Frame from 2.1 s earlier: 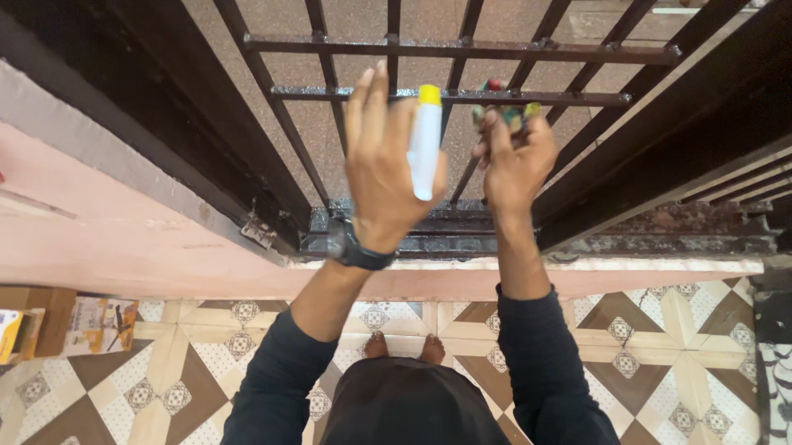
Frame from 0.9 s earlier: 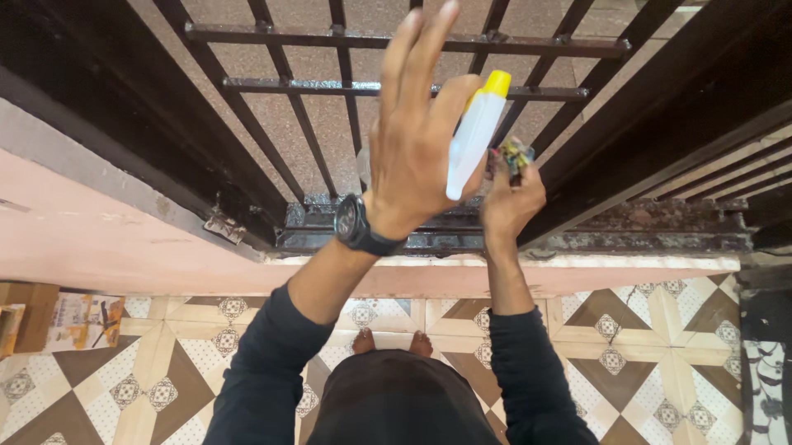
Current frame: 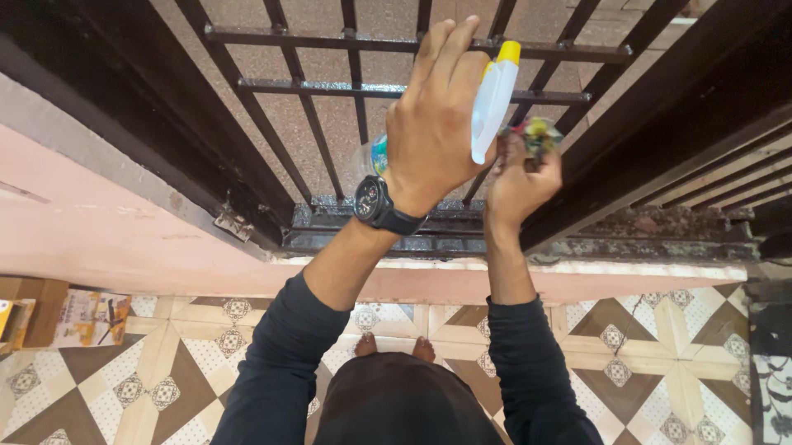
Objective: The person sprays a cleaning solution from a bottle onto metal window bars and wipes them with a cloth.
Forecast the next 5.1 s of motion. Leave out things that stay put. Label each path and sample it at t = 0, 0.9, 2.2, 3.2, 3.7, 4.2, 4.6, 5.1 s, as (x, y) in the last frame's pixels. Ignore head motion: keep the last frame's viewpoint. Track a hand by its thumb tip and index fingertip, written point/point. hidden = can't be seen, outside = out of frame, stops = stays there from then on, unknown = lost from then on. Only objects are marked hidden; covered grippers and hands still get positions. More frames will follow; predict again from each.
clear spray bottle with white and yellow trigger: (460, 127) (461, 133) (459, 133) (457, 141) (460, 145) (462, 145) stops
multicolored cloth: (535, 138) (545, 120) (601, 123) (588, 150) (548, 174) (691, 149) (628, 153) (737, 169)
left hand: (491, 106)/(482, 66) (495, 113)/(486, 69) (481, 105)/(479, 68) (505, 108)/(496, 69) (503, 112)/(498, 73) (492, 117)/(493, 79) (490, 120)/(486, 78) (490, 116)/(487, 77)
right hand: (513, 136)/(523, 128) (516, 120)/(526, 111) (590, 126)/(625, 91) (580, 157)/(589, 130) (534, 183)/(552, 167) (682, 146)/(705, 136) (627, 166)/(640, 158) (747, 171)/(752, 160)

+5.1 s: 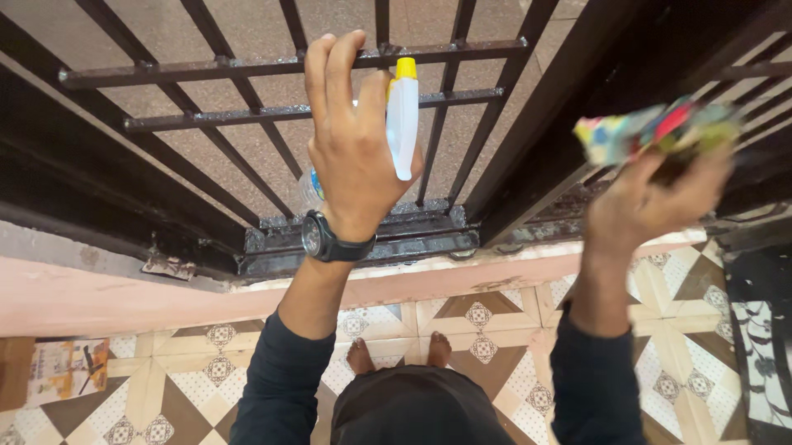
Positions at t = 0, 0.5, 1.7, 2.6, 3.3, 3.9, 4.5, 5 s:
clear spray bottle with white and yellow trigger: (377, 146) (525, 169) (636, 182) (659, 179) (729, 136) (725, 90) (713, 90) (699, 86)
multicolored cloth: (656, 131) (687, 110) hidden hidden (728, 34) outside (720, 51) outside
left hand: (398, 118)/(383, 80) (540, 144)/(532, 105) (650, 166)/(665, 123) (668, 155)/(671, 120) (740, 126)/(752, 89) (732, 83)/(762, 35) (730, 81)/(749, 38) (704, 84)/(722, 34)
right hand: (665, 132)/(668, 120) (715, 103)/(710, 87) (590, 188)/(603, 172) (575, 200)/(579, 183) (742, 14)/outside outside (707, 65)/(724, 49) outside

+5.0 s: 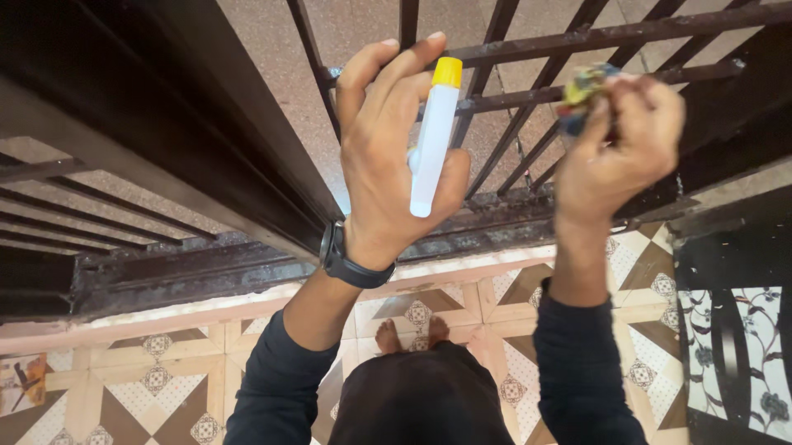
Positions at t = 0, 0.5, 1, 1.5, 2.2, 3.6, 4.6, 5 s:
clear spray bottle with white and yellow trigger: (428, 151) (435, 156) (442, 150) (451, 153) (446, 149) (445, 144) (493, 176) (556, 222)
multicolored cloth: (585, 96) (557, 117) (563, 110) (673, 93) (610, 101) (552, 143) (580, 143) (577, 165)
left hand: (438, 148)/(440, 88) (441, 142)/(440, 93) (450, 141)/(449, 93) (456, 139)/(459, 100) (457, 137)/(459, 89) (449, 135)/(451, 86) (499, 166)/(494, 111) (578, 212)/(585, 167)
right hand: (608, 82)/(600, 76) (579, 103)/(572, 89) (576, 96)/(573, 86) (687, 77)/(682, 68) (625, 87)/(627, 74) (556, 127)/(564, 125) (590, 139)/(603, 136) (597, 173)/(558, 147)

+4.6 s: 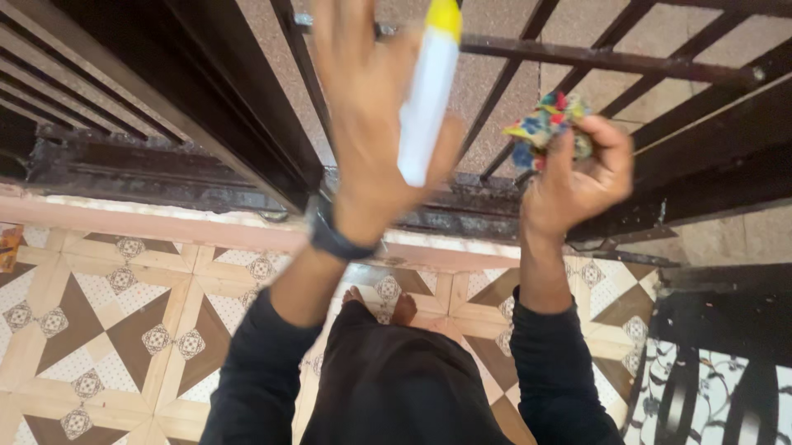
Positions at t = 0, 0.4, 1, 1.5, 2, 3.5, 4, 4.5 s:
clear spray bottle with white and yellow trigger: (418, 117) (479, 191) (493, 201) (497, 206) (508, 182) (501, 181) (539, 201) (611, 191)
multicolored cloth: (549, 129) (520, 136) (532, 143) (558, 152) (528, 133) (518, 130) (517, 154) (454, 137)
left hand: (430, 110)/(428, 38) (504, 185)/(522, 137) (507, 171)/(539, 114) (528, 167)/(547, 126) (538, 149)/(502, 125) (518, 143)/(509, 124) (550, 185)/(526, 136) (483, 143)/(473, 117)
right hand: (560, 127)/(573, 126) (539, 151)/(513, 117) (474, 261)/(499, 151) (526, 196)/(465, 190) (470, 228)/(513, 167) (478, 223)/(525, 155) (532, 193)/(555, 130) (614, 155)/(625, 137)

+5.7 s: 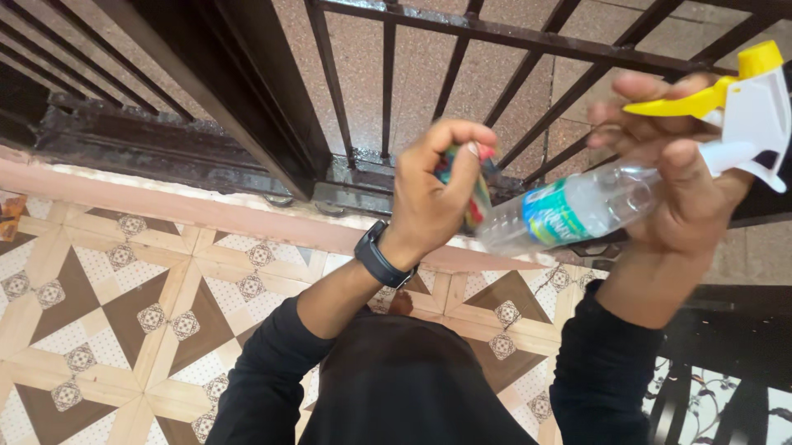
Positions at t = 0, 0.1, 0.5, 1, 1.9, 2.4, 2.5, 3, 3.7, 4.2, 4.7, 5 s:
clear spray bottle with white and yellow trigger: (643, 188) (660, 183) (635, 168) (627, 156) (626, 161) (625, 164) (624, 166) (619, 162) (615, 162) (610, 156) stops
multicolored cloth: (468, 176) (448, 150) (414, 61) (463, 27) (376, 6) (388, 34) (382, 40) (398, 84) (391, 117) (394, 108) (397, 47) (392, 84)
left hand: (473, 146)/(488, 137) (464, 131)/(464, 101) (395, 44)/(398, 6) (468, 52)/(468, 20) (375, 24)/(370, 8) (397, 49)/(386, 23) (382, 58)/(376, 25) (410, 93)/(409, 82) (399, 132)/(403, 111) (406, 119)/(407, 106) (412, 62)/(416, 43) (411, 95)/(408, 86)
right hand: (677, 153)/(685, 103) (657, 136)/(692, 90) (617, 143)/(653, 69) (621, 132)/(663, 65) (614, 136)/(667, 78) (606, 135)/(669, 79) (608, 133)/(669, 80) (603, 129)/(664, 75) (599, 130)/(664, 80) (596, 127)/(659, 73) (596, 125)/(661, 72) (592, 127)/(656, 75)

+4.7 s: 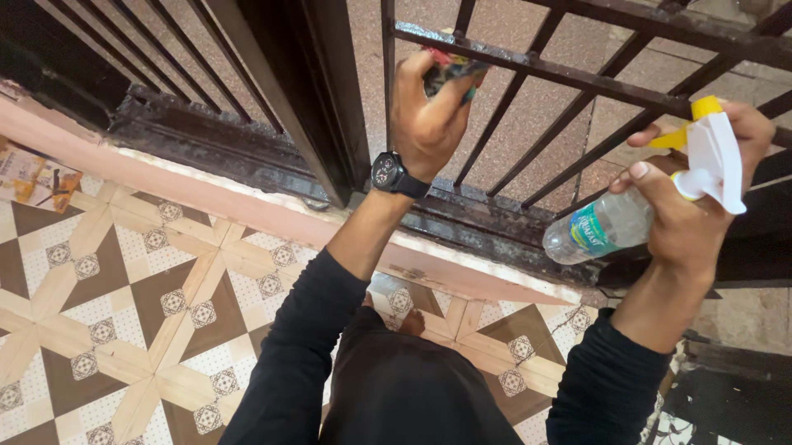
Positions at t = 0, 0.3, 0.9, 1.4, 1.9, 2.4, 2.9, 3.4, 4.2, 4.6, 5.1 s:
multicolored cloth: (450, 74) (439, 107) (451, 86) (424, 176) (461, 73) (433, 178) (466, 186) (535, 89) (466, 190) (508, 204) (477, 201)
left hand: (462, 89)/(469, 72) (456, 119)/(454, 110) (453, 93)/(459, 71) (423, 187)/(433, 173) (469, 78)/(463, 75) (433, 186)/(433, 173) (467, 195)/(472, 182) (529, 113)/(542, 90) (471, 209)/(479, 200) (503, 219)/(514, 214) (474, 210)/(479, 187)

